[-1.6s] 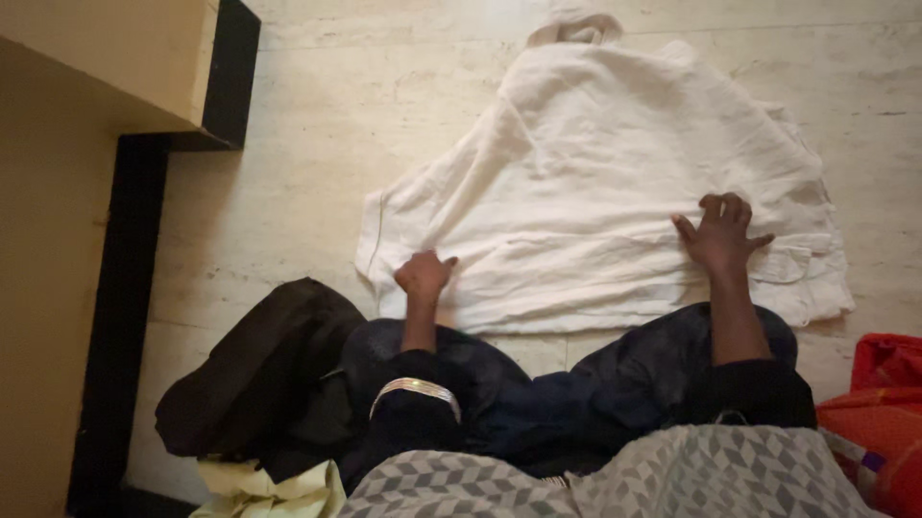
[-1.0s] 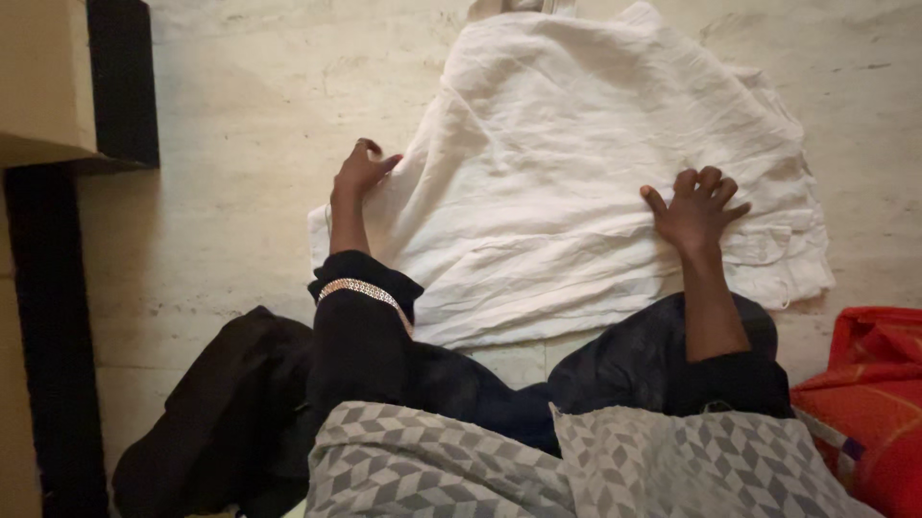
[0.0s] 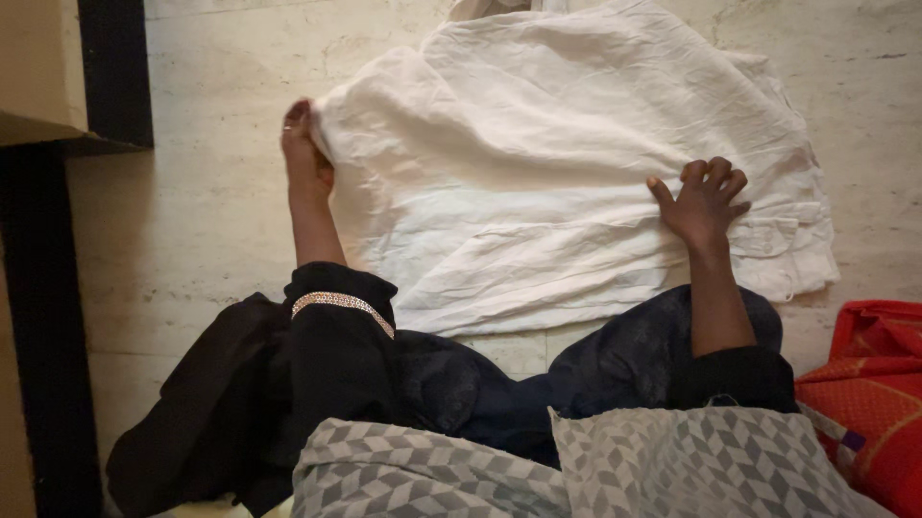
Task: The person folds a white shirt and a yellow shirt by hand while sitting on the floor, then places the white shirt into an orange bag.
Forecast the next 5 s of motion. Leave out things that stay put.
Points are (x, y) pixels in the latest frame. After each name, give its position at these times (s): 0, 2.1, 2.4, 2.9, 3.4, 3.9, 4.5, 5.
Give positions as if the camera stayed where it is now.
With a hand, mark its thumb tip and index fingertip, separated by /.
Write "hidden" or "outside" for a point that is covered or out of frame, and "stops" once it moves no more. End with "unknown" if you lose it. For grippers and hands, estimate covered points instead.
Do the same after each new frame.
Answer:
white shirt: (576, 170) (547, 148) (557, 183) (552, 179) (550, 179) (564, 203) (566, 194) (557, 199)
left hand: (328, 115)/(316, 107) (289, 66)/(278, 56) (367, 191)/(355, 163) (417, 163)/(384, 150) (307, 90)/(299, 87) (374, 212)/(364, 202) (379, 215)/(371, 207) (385, 227)/(384, 202)
right hand: (649, 186)/(686, 178) (854, 1)/(856, 7) (766, 157)/(783, 141) (784, 121)/(777, 117) (854, 85)/(836, 80) (801, 170)/(787, 165) (610, 122)/(623, 100) (526, 66)/(519, 52)

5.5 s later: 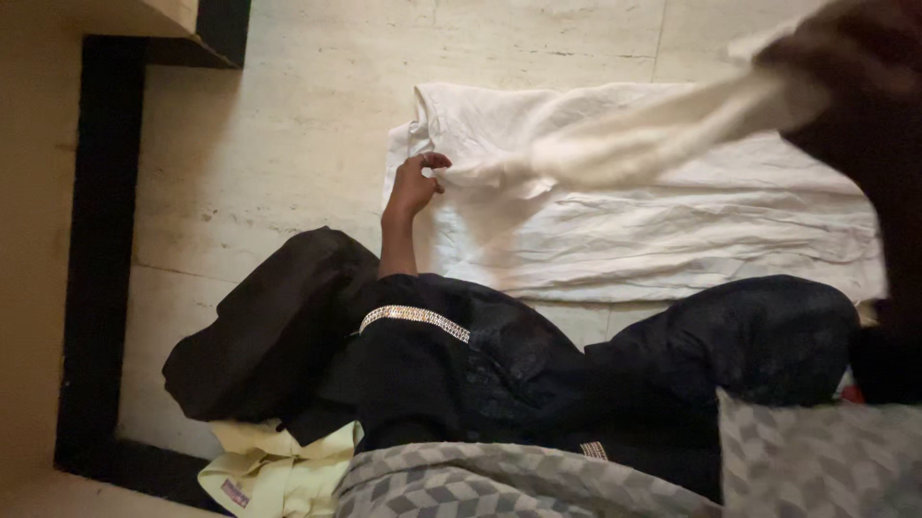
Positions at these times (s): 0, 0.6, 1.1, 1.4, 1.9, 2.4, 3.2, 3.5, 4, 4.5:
white shirt: (634, 190) (654, 195) (656, 191) (662, 191) (671, 184) (671, 187) (663, 187) (665, 189) (671, 182) (647, 177)
left hand: (435, 187)/(446, 163) (460, 174)/(450, 157) (451, 169)/(442, 156) (451, 168)/(441, 157) (449, 164)/(439, 155) (451, 166)/(444, 159) (450, 167)/(442, 162) (448, 166)/(442, 160) (442, 157)/(436, 153) (464, 140)/(452, 103)
right hand: (775, 91)/(767, 56) outside outside outside outside outside outside outside outside (913, 136)/outside

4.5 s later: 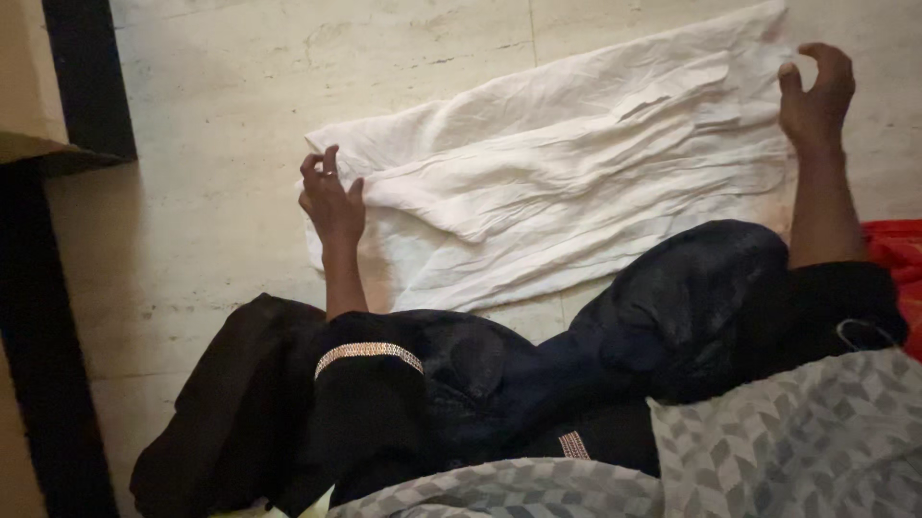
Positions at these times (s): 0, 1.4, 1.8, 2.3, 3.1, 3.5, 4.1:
white shirt: (547, 173) (523, 190) (516, 183) (506, 173) (501, 178) (503, 176) (493, 193)
left hand: (362, 182)/(337, 151) (518, 264)/(501, 219) (519, 278)/(495, 226) (517, 290)/(502, 245) (514, 284)/(502, 249) (511, 276)/(498, 244) (393, 261)/(329, 261)
right hand: (776, 74)/(808, 47) (559, 217)/(573, 155) (551, 242)/(566, 191) (536, 195)/(551, 164) (529, 155)/(550, 130) (507, 170)/(527, 143) (530, 294)/(533, 231)

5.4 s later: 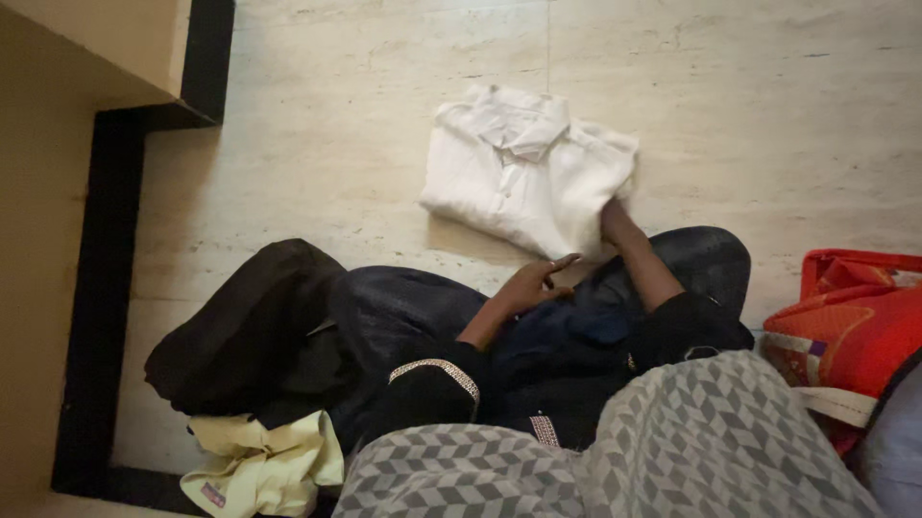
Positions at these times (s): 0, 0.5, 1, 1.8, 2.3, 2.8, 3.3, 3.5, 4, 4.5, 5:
white shirt: (530, 173) (540, 180) (537, 183) (542, 161) (538, 155) (536, 170) stops
left hand: (566, 293)/(572, 254) (467, 212)/(440, 206) (448, 185)/(420, 191) (453, 143)/(430, 124) (496, 164)/(475, 136) (467, 189)/(441, 165) (497, 211)/(477, 185) (472, 203)/(446, 184) (517, 213)/(502, 184) (499, 202)/(474, 175) (488, 200)/(464, 177)
right hand: (576, 210)/(574, 200) (611, 185)/(628, 188) (612, 147)/(627, 156) (626, 111)/(644, 85) (568, 153)/(592, 112) (595, 166)/(621, 138) (561, 197)/(579, 167) (594, 181)/(623, 158) (544, 206)/(549, 174) (560, 187)/(574, 155) (566, 180)/(588, 149)

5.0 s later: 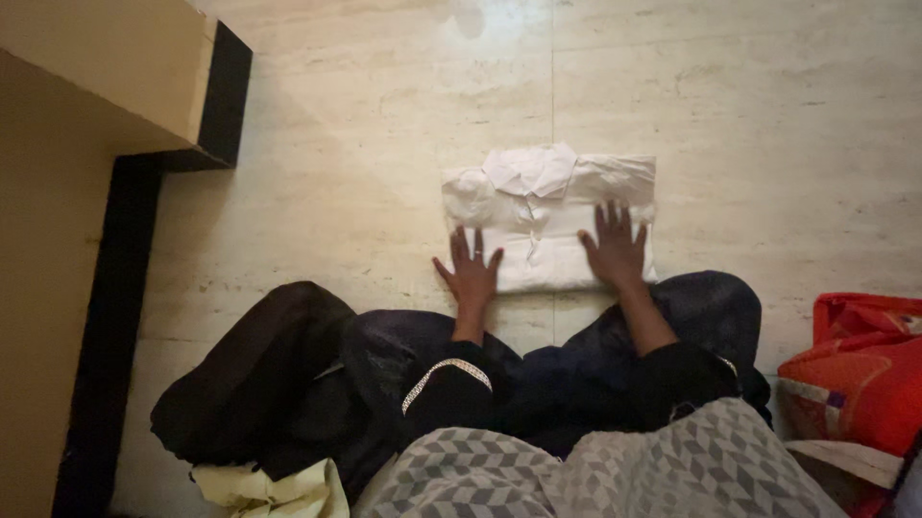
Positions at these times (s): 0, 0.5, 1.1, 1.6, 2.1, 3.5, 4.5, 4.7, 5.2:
white shirt: (549, 223) (546, 219) (547, 214) (535, 227) (605, 253) outside outside outside outside
left hand: (503, 252)/(480, 228) (524, 230)/(505, 195) (466, 219)/(441, 215) (491, 248)/(474, 235) (516, 260)/(509, 235) outside outside outside (920, 477)/outside
right hand: (580, 234)/(601, 204) (554, 226)/(557, 193) (621, 202)/(663, 188) (587, 237)/(606, 213) (714, 269)/(704, 241) outside outside outside outside

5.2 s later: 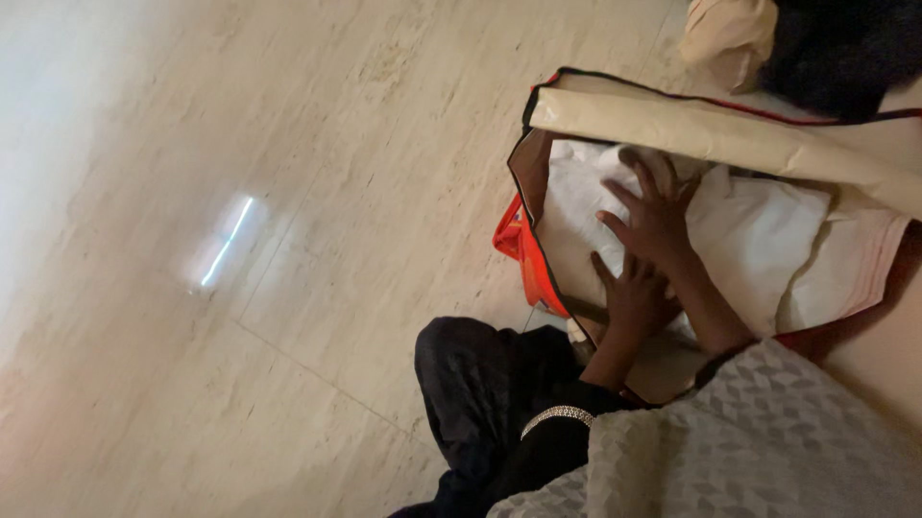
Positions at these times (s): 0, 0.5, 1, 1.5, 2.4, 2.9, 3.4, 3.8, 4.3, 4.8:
white shirt: (680, 237) (673, 223) (671, 193) hidden hidden hidden hidden hidden hidden hidden
yellow shirt: hidden hidden hidden outside outside outside (293, 502) (278, 474) (325, 509) (339, 504)
left hand: (686, 297)/(673, 254) (670, 297)/(664, 264) (575, 332)/(578, 316) outside outside outside outside outside/(352, 507) outside (384, 512)/(338, 497)
right hand: (616, 213)/(620, 183) (589, 187)/(612, 141) (588, 161)/(599, 134) (360, 474)/(335, 445) outside outside (390, 480)/(391, 446) (352, 463)/(322, 455) (351, 496)/(322, 490) (368, 472)/(350, 451)

